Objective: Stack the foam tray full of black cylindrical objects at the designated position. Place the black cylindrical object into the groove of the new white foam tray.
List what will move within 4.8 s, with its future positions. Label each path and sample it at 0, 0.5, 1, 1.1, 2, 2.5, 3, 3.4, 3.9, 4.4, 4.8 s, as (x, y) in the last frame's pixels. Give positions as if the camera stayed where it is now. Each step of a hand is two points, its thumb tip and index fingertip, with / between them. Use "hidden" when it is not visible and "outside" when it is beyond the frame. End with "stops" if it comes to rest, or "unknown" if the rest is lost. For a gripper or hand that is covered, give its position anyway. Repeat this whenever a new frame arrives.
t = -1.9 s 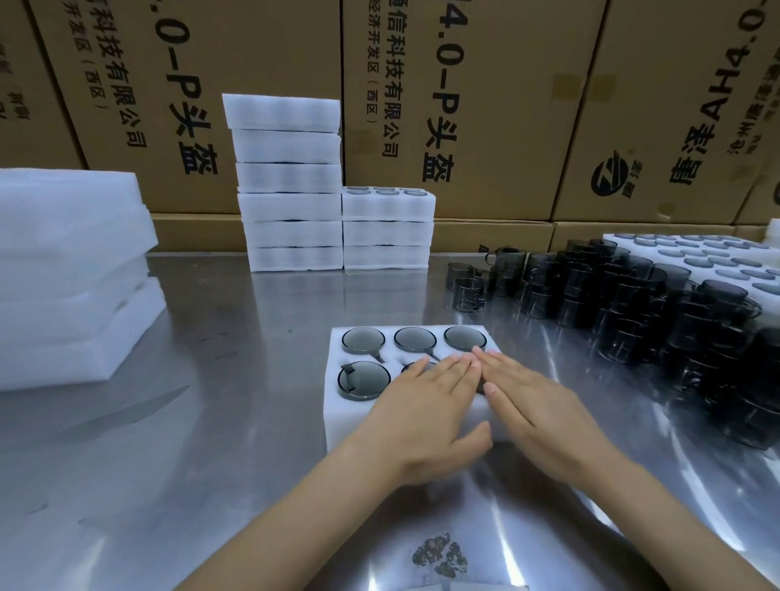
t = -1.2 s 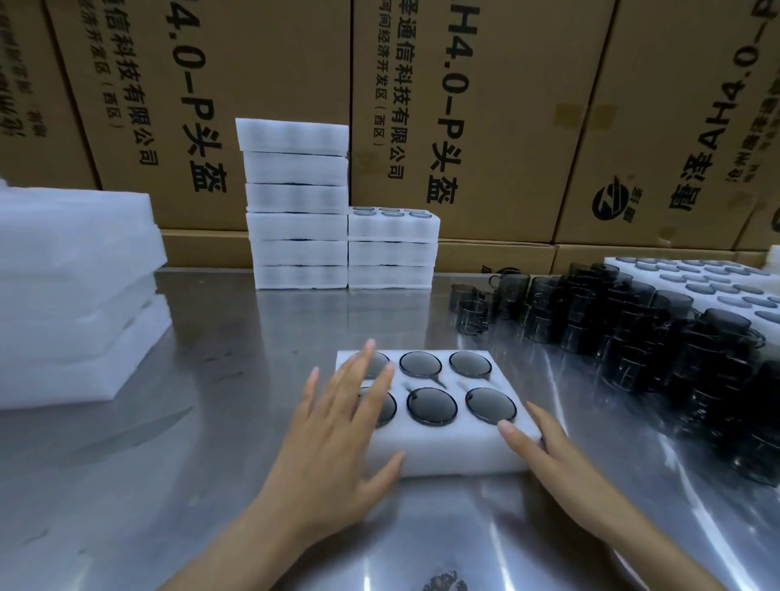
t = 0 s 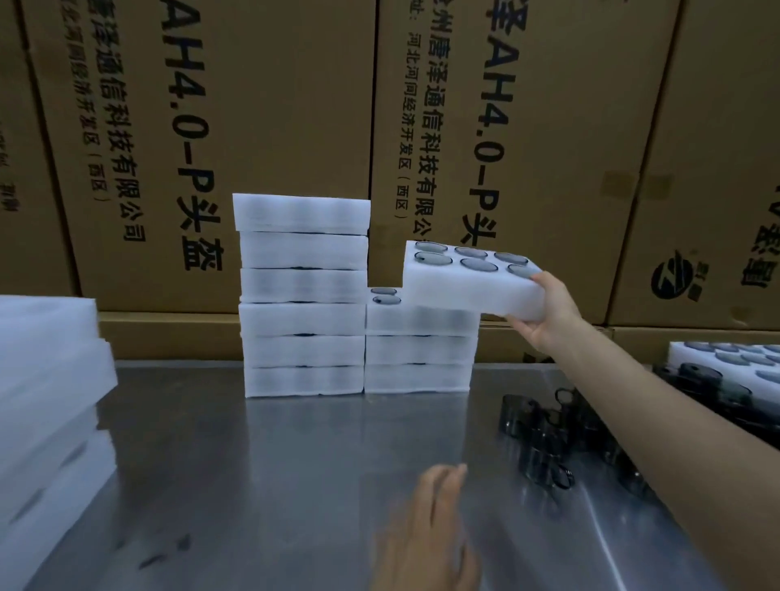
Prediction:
white foam tray with six dark cups: (473, 278) (422, 281) (423, 284) (424, 284) stops
white six-slot foam tray: (39, 335) (39, 335) (39, 335) (39, 335) (39, 335) (39, 335) (39, 335) (80, 296) outside outside outside
left hand: (495, 571)/(483, 465) (462, 473)/(481, 512) (496, 559)/(444, 535) (507, 544)/(456, 523) (454, 532)/(451, 519) outside outside outside outside outside outside
right hand: (522, 275)/(534, 287) (456, 265)/(468, 276) (439, 286)/(485, 284) (438, 286)/(485, 285) (468, 529)/(465, 483) outside outside outside outside outside/(705, 581) outside

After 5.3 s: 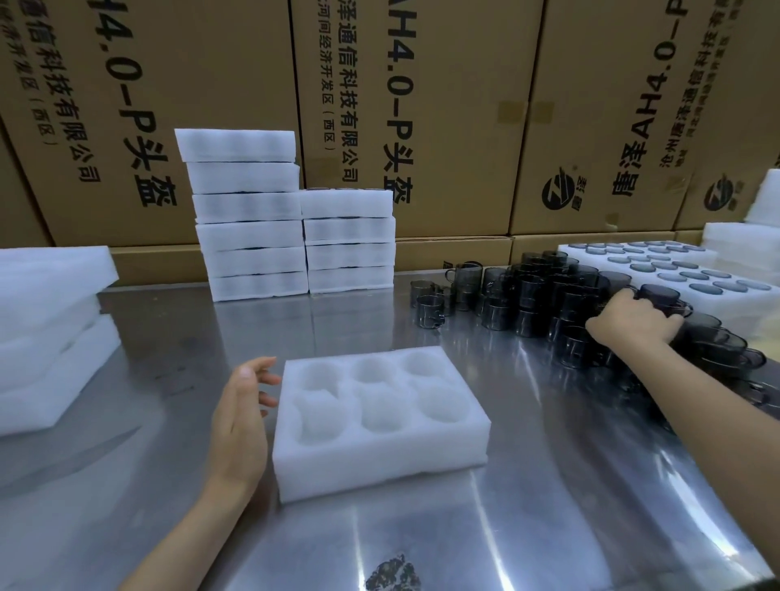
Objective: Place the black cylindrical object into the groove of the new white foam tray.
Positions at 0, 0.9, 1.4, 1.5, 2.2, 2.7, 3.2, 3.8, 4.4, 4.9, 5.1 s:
smoky black glass cup: hidden hidden hidden hidden hidden hidden hidden hidden (509, 288) (380, 351) (376, 355)
left hand: (242, 370)/(276, 359) (305, 384)/(308, 351) (312, 401)/(306, 353) (311, 404)/(303, 354) (293, 379)/(292, 325) (294, 396)/(312, 360) (295, 373)/(292, 349) (304, 380)/(300, 353) stops
right hand: (592, 320)/(627, 305) (305, 333)/(305, 330) (290, 347)/(293, 351) (291, 348)/(292, 354) (349, 354)/(325, 322) (339, 389)/(317, 368) (378, 335)/(372, 319) (578, 315)/(574, 285) (503, 278)/(511, 284) (360, 315)/(379, 341) (355, 328)/(372, 344)

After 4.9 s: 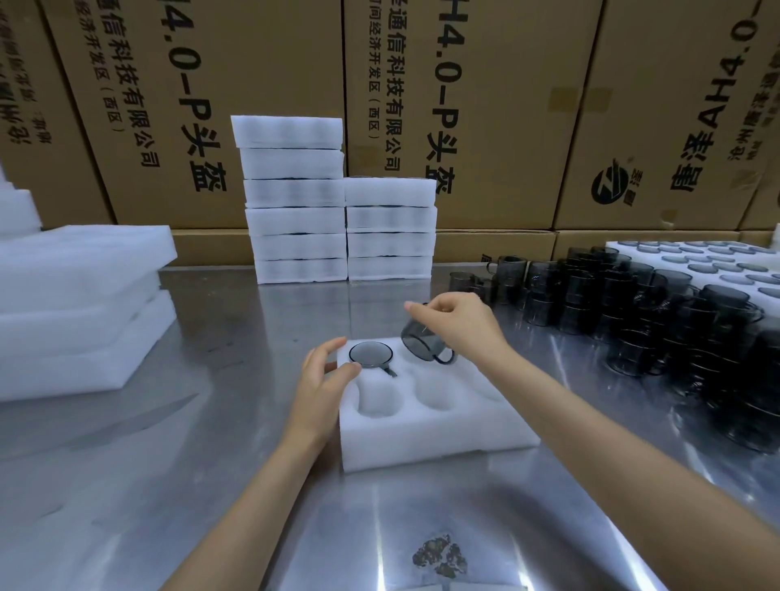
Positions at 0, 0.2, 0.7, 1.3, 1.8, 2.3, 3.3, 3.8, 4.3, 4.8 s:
smoky black glass cup: hidden hidden hidden hidden hidden hidden (469, 319) (471, 335) (472, 344) (472, 344)
left hand: (352, 362)/(349, 337) (352, 362)/(351, 338) (358, 363)/(355, 333) (435, 370)/(440, 337) (341, 340)/(336, 318) (331, 342)/(335, 335) (330, 342)/(344, 343) (337, 341)/(347, 343) (338, 344)/(348, 343) (336, 343)/(352, 347)
right hand: (407, 300)/(425, 327) (401, 313)/(417, 330) (404, 308)/(418, 327) (423, 355)/(408, 345) (474, 307)/(467, 294) (662, 316)/(697, 301) (476, 321)/(478, 326) (478, 338)/(481, 345) (472, 335)/(452, 311) (491, 314)/(471, 312)

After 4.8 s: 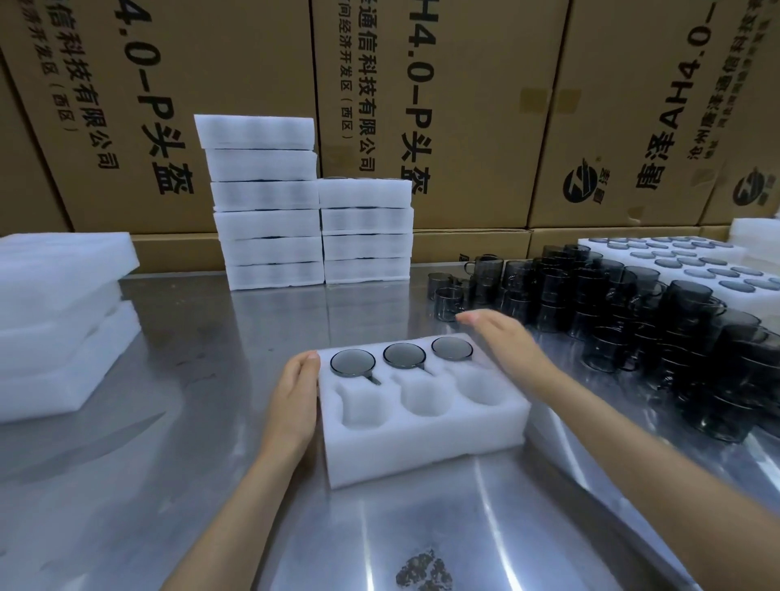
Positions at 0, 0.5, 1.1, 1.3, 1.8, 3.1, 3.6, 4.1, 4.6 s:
smoky black glass cup: (450, 303) (447, 303) (471, 330) (497, 337) (511, 330) (477, 384) stops
smoky black glass cup: (606, 350) (606, 350) (606, 350) (606, 350) (606, 350) (606, 350) (610, 350) (558, 372) (478, 344)
left hand: (312, 352)/(329, 356) (311, 353)/(327, 356) (306, 346)/(325, 360) (306, 348)/(325, 365) (304, 352)/(327, 359) (489, 437)/(483, 373) (461, 453)/(469, 427) (461, 440)/(473, 425) (430, 398)/(432, 363)
right hand: (470, 316)/(450, 315) (473, 312)/(457, 288) (464, 319)/(482, 329) (478, 337)/(496, 342) (491, 326)/(508, 304) (482, 414)/(463, 373) (594, 351)/(616, 342) (527, 365)/(557, 375) (467, 351)/(476, 350)

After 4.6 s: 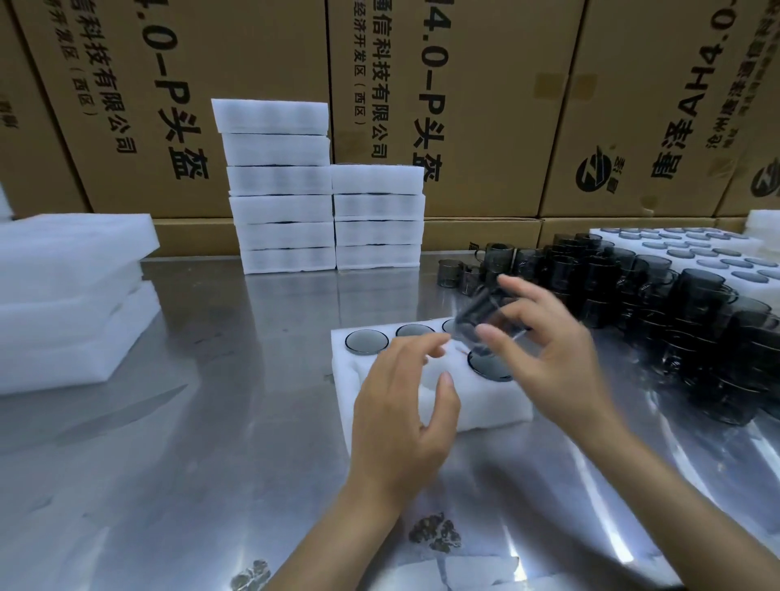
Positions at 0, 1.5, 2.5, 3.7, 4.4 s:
smoky black glass cup: (490, 320) (435, 373) stops
smoky black glass cup: hidden hidden (653, 352) (416, 342) (377, 374)
left hand: (443, 370)/(446, 338) (442, 411)/(430, 348) (433, 394)/(443, 385) (350, 382)/(370, 339) (358, 418)/(355, 345)
right hand: (478, 328)/(488, 327) (442, 405)/(413, 358) (640, 337)/(646, 333) (396, 361)/(404, 298) (354, 389)/(366, 326)

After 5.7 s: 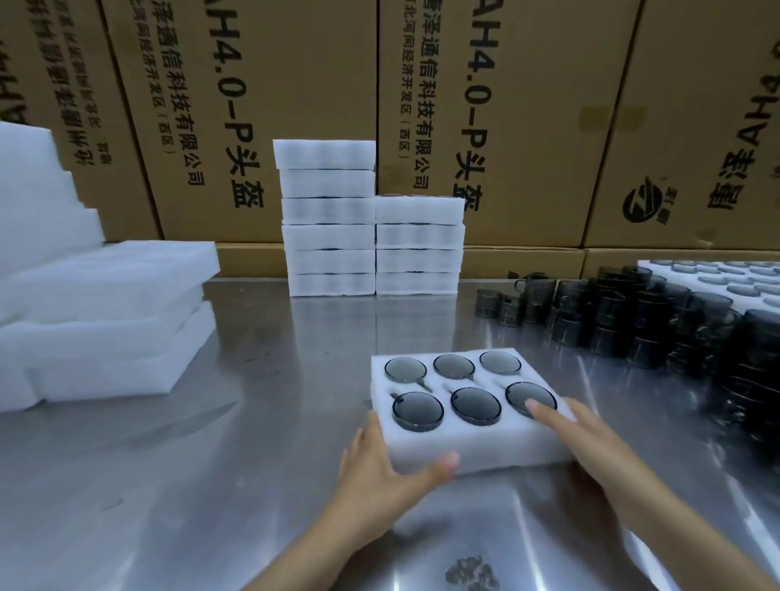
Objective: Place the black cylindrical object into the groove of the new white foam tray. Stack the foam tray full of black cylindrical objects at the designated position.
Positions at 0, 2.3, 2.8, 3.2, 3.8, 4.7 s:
white six-slot foam tray: (470, 408) hidden (421, 182) stops
empty white foam tray: (112, 278) (112, 278) (112, 278) (112, 278) (112, 278) (406, 402)

